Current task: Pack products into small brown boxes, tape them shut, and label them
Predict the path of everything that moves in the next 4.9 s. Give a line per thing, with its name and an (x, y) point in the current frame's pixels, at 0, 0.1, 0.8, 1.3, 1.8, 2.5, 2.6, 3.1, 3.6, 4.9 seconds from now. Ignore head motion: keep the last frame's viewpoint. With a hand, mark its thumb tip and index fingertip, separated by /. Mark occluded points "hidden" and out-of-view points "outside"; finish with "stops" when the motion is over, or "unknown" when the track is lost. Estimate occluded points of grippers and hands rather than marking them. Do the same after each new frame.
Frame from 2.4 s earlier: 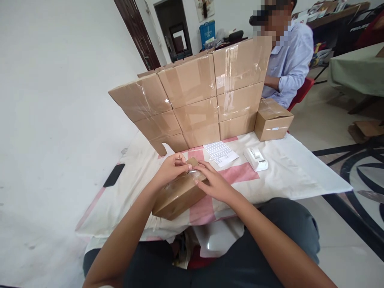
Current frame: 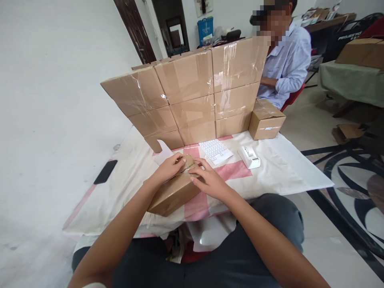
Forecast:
long taped brown box: (174, 191) (174, 191) (177, 190) (175, 185) (167, 186) stops
white label sheet: (216, 151) (216, 151) (216, 151) (211, 153) (212, 141) (233, 145) (235, 145) (245, 145) (241, 150) (218, 161)
left hand: (186, 161)/(186, 161) (189, 166)/(187, 160) (189, 170)/(186, 160) (186, 195)/(188, 163) (210, 176)/(211, 162) (220, 160)/(215, 145) (219, 157)/(217, 147) (202, 145)/(208, 134) (236, 156)/(232, 150) (197, 165)/(202, 167)
right hand: (192, 179)/(188, 175) (192, 179)/(188, 175) (228, 156)/(232, 149) (223, 159)/(226, 152) (224, 149)/(227, 154) (247, 150)/(251, 145) (248, 150)/(251, 144) (253, 149)/(255, 143) (239, 150)/(243, 152) (237, 154)/(241, 146)

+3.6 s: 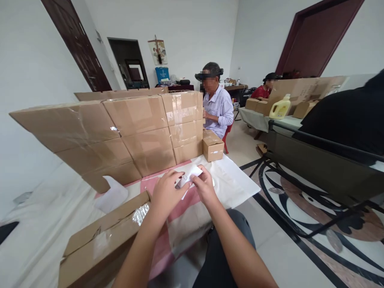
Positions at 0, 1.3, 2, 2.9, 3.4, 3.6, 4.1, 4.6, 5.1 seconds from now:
white label sheet: (190, 176) (171, 190) (172, 179) (164, 182) (170, 181) stops
small white label sticker: hidden (154, 197) (188, 237) (176, 229) (169, 223) (170, 223) (162, 200) (158, 203) hidden
left hand: (189, 181)/(186, 175) (149, 200)/(155, 201) (184, 239)/(188, 242) (185, 241)/(190, 247) unknown
right hand: (191, 175)/(195, 176) (194, 178)/(197, 169) (170, 178)/(174, 170) (168, 174)/(165, 173) (172, 229)/(179, 231) (179, 219)/(183, 221) (164, 202)/(160, 205) (162, 206)/(156, 207) (159, 207)/(153, 208)

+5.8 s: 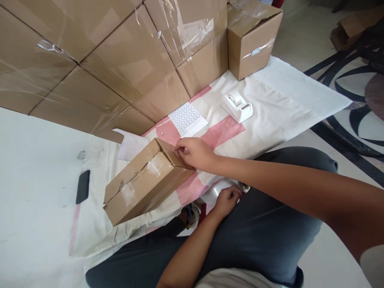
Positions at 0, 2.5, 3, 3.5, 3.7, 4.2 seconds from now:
long taped brown box: (147, 182) hidden hidden (158, 179) (156, 177) (160, 176)
right hand: (182, 152)/(175, 154) (189, 155)/(180, 156) (187, 155)/(180, 155) (186, 154)/(182, 156) (185, 154)/(184, 156) (184, 152)/(181, 155)

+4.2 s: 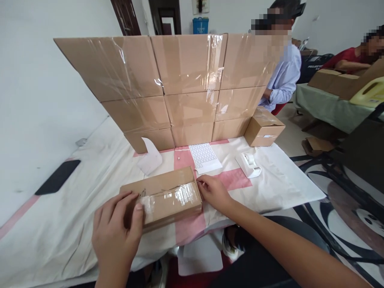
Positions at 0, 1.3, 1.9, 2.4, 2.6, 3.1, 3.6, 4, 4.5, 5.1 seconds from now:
long taped brown box: (162, 199) (163, 200) (162, 200) (162, 201) (162, 201) (163, 200) (163, 198) (164, 196) (164, 201) (344, 168)
left hand: (138, 205)/(137, 196) (137, 205)/(137, 196) (139, 206)/(137, 196) (139, 207)/(136, 196) (139, 206)/(137, 195) (137, 205)/(137, 196) (138, 203)/(137, 195) (137, 202)/(136, 195) (134, 204)/(136, 193) (157, 195)/(158, 190)
right hand: (199, 184)/(195, 185) (201, 189)/(195, 190) (201, 191)/(195, 190) (207, 213)/(206, 210) (207, 216)/(200, 207) (203, 214)/(195, 206) (206, 216)/(193, 200) (205, 215)/(195, 190) (197, 236)/(192, 173) (331, 203)/outside

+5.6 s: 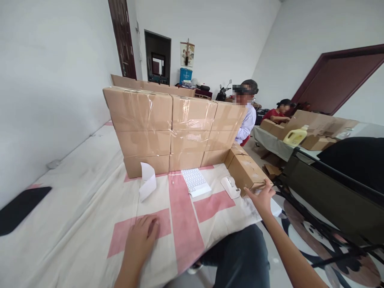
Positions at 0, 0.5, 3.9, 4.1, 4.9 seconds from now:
long taped brown box: (248, 174) (244, 167) stops
small brown box with notched flaps: hidden hidden (47, 172) (129, 216) (154, 254)
purple tissue pack: hidden hidden hidden (69, 183) (154, 212)
right hand: (244, 188)/(266, 179) (237, 177)/(258, 171) (47, 195)/(34, 200) (136, 256)/(123, 270) (176, 255)/(176, 250)

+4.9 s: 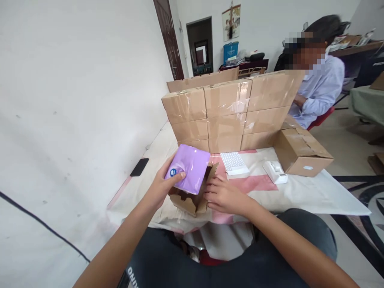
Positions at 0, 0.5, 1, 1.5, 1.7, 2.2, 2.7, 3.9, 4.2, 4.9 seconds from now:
small brown box with notched flaps: (193, 196) (198, 189) (204, 190) (196, 180) (195, 176) (194, 169) (199, 172) (203, 186) (203, 184) (202, 182)
purple tissue pack: (189, 169) (192, 190) (201, 191) (188, 194) (187, 190) (193, 181) (198, 182) (207, 191) (206, 190) (204, 187)
left hand: (184, 171)/(178, 154) (192, 187)/(187, 174) (196, 184)/(200, 173) (186, 187)/(190, 185) (183, 189)/(187, 185) (188, 184)/(193, 175) (192, 183)/(195, 173) (197, 187)/(198, 184) (197, 185)/(199, 184) (193, 177)/(195, 178)
right hand: (206, 201)/(207, 199) (208, 213)/(207, 209) (205, 225)/(208, 218) (207, 217)/(206, 216) (209, 204)/(201, 193) (207, 177)/(204, 173) (210, 166)/(210, 170) (217, 163)/(220, 169) (217, 163)/(219, 168) (217, 162)/(224, 168)

